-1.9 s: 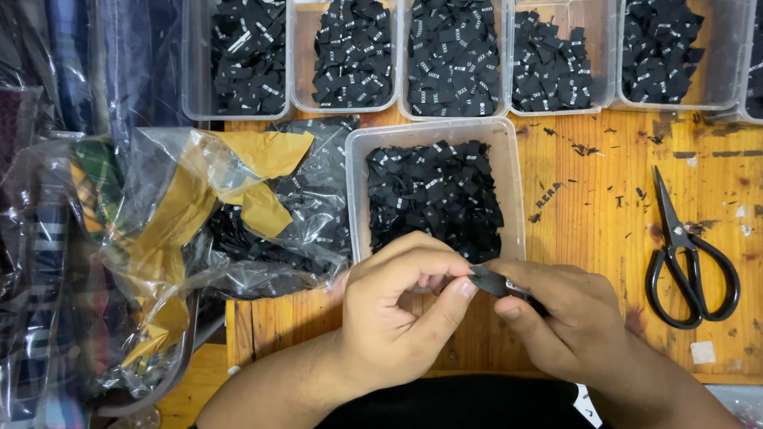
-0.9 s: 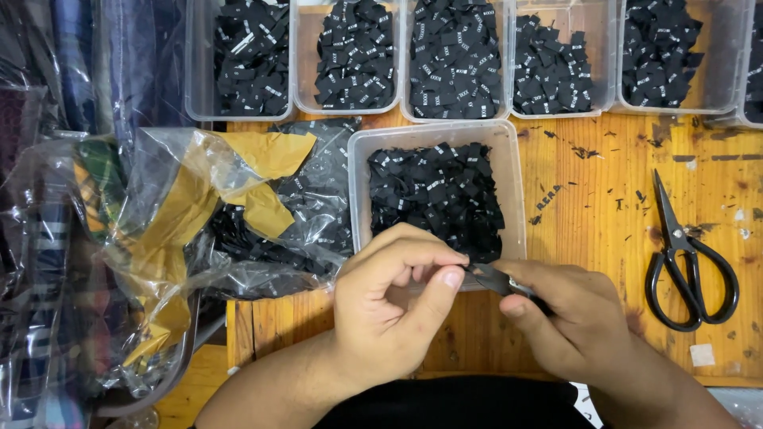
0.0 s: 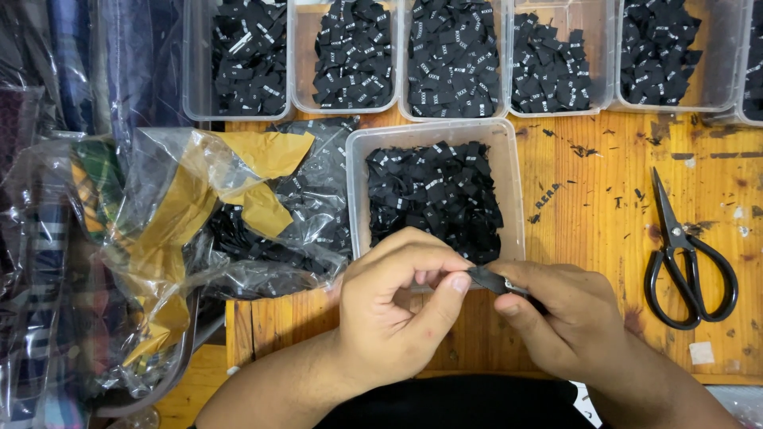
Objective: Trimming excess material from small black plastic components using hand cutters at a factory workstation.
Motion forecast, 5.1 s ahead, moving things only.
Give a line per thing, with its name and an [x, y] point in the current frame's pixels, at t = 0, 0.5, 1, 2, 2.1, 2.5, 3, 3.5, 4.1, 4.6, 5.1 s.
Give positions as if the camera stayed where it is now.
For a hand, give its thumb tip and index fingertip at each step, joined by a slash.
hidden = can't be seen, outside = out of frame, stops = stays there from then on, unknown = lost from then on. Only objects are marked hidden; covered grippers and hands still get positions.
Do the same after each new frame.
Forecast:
small thread snips: [507, 285] [508, 284] [507, 285] [532, 277] [533, 276] [535, 274] [535, 275] [535, 274] [533, 275] [536, 277] [542, 282]
small black size label: [469, 272] [469, 272] [469, 273] [453, 258] [456, 259] [457, 273] [455, 253] [460, 251] [459, 254] hidden hidden
left hand: [461, 274]/[468, 269] [463, 274]/[468, 270] [465, 276]/[469, 272] [451, 266]/[442, 241] [450, 265]/[446, 252] [438, 262]/[465, 261] [443, 255]/[447, 245] [442, 253]/[454, 246] [451, 262]/[456, 257] [264, 130]/[254, 92] [271, 133]/[258, 87]
right hand: [500, 304]/[477, 275] [503, 302]/[481, 279] [501, 307]/[478, 279] [524, 293]/[499, 256] [527, 293]/[501, 256] [530, 291]/[506, 253] [532, 292]/[504, 255] [530, 292]/[503, 253] [531, 291]/[504, 252] [534, 292]/[505, 258] [539, 299]/[510, 260]

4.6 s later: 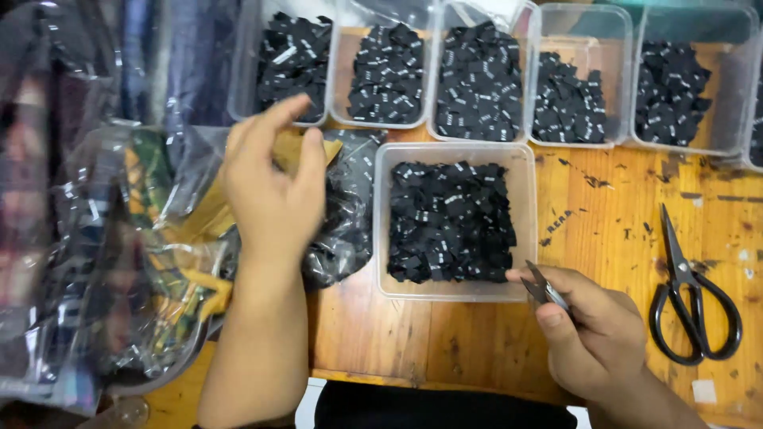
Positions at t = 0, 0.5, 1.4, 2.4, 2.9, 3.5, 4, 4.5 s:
small thread snips: [547, 292] [553, 297] [582, 270] [595, 263] [588, 253] [571, 240] [574, 244] [571, 247]
left hand: [308, 134]/[304, 99] [307, 138]/[300, 96] [420, 196]/[432, 179] [495, 274]/[496, 239] [452, 214]/[453, 210] [446, 224]/[451, 214] [459, 238]/[452, 212] [435, 264]/[451, 245]
right hand: [545, 305]/[518, 272] [550, 312]/[523, 274] [582, 288]/[552, 252] [598, 279]/[567, 243] [590, 266]/[562, 239] [568, 250]/[548, 224] [570, 256]/[553, 228] [564, 256]/[550, 227]

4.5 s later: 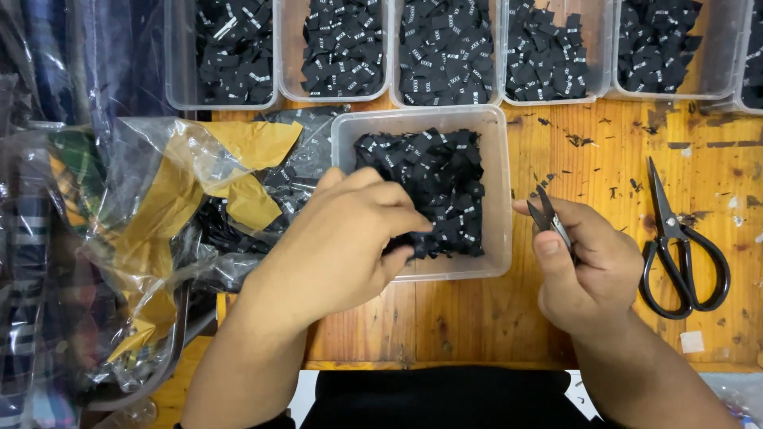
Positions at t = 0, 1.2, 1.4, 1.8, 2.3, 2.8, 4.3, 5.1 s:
small thread snips: [552, 222] [550, 224] [552, 225] [550, 228] [549, 230] [553, 234] [552, 234] [527, 248]
small black size label: hidden hidden hidden hidden hidden [421, 187] [430, 183] [478, 223]
left hand: [410, 252]/[427, 230] [415, 196]/[414, 201] [421, 192]/[410, 192] [416, 202]/[424, 181] [431, 232]/[412, 202] [422, 191]/[419, 189] [426, 191]/[449, 169] [470, 235]/[478, 228]
right hand: [545, 233]/[530, 201] [546, 236]/[527, 206] [547, 238]/[527, 208] [545, 240]/[526, 209] [541, 244]/[524, 212] [546, 247]/[527, 215] [544, 247]/[524, 213] [516, 264]/[503, 222]

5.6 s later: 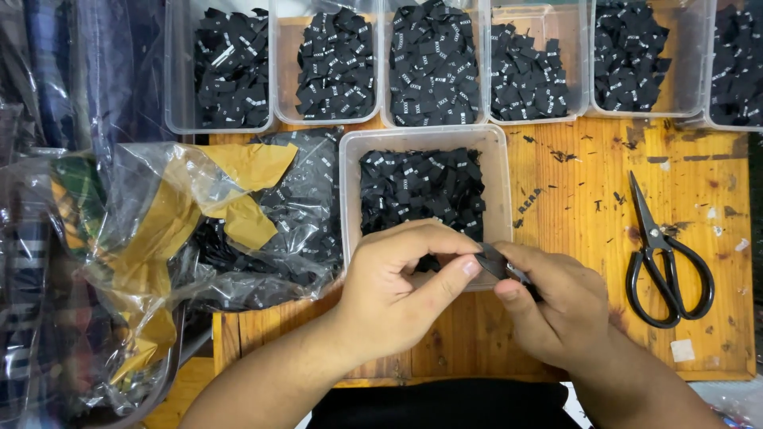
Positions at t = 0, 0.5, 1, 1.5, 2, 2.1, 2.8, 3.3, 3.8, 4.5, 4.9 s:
small thread snips: [508, 268] [507, 269] [506, 270] [504, 273] [505, 273] [506, 273] [527, 248] [505, 273] stops
small black size label: [479, 253] [479, 255] [478, 257] [477, 261] [477, 263] [477, 263] [458, 236] [467, 250] [471, 257] stops
left hand: [472, 261]/[480, 252] [477, 265]/[481, 263] [475, 268]/[479, 266] [477, 268]/[481, 265] [477, 268]/[484, 265] [477, 268]/[484, 265] [454, 242]/[457, 243] [461, 256]/[470, 250] [468, 262]/[472, 253] stops
right hand: [502, 288]/[488, 251] [499, 290]/[482, 255] [497, 292]/[484, 259] [498, 294]/[485, 263] [500, 296]/[482, 260] [500, 296]/[484, 258] [530, 267]/[505, 240] [503, 291]/[480, 262] [498, 294]/[477, 265] [496, 293]/[477, 267] [501, 294]/[480, 262]

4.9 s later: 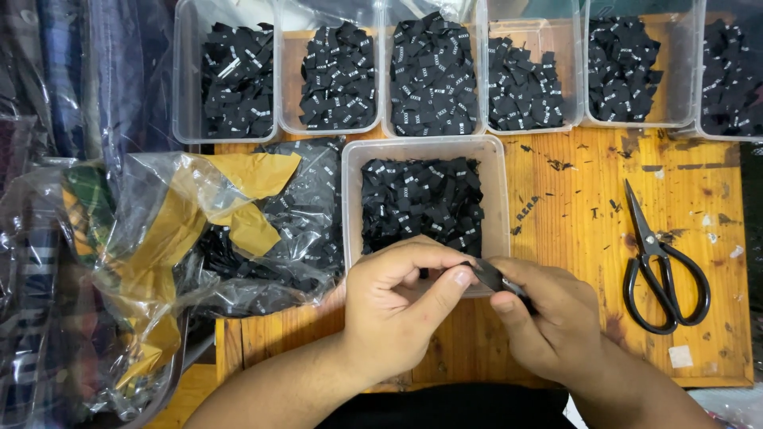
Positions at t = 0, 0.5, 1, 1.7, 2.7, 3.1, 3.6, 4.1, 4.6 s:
small black size label: [470, 265] [473, 267] [474, 268] [475, 271] [478, 281] stops
left hand: [468, 270]/[473, 264] [472, 275]/[476, 269] [471, 273]/[479, 268] [475, 279]/[478, 274] [478, 284]/[485, 279] [475, 282]/[484, 274] [478, 284]/[485, 274] stops

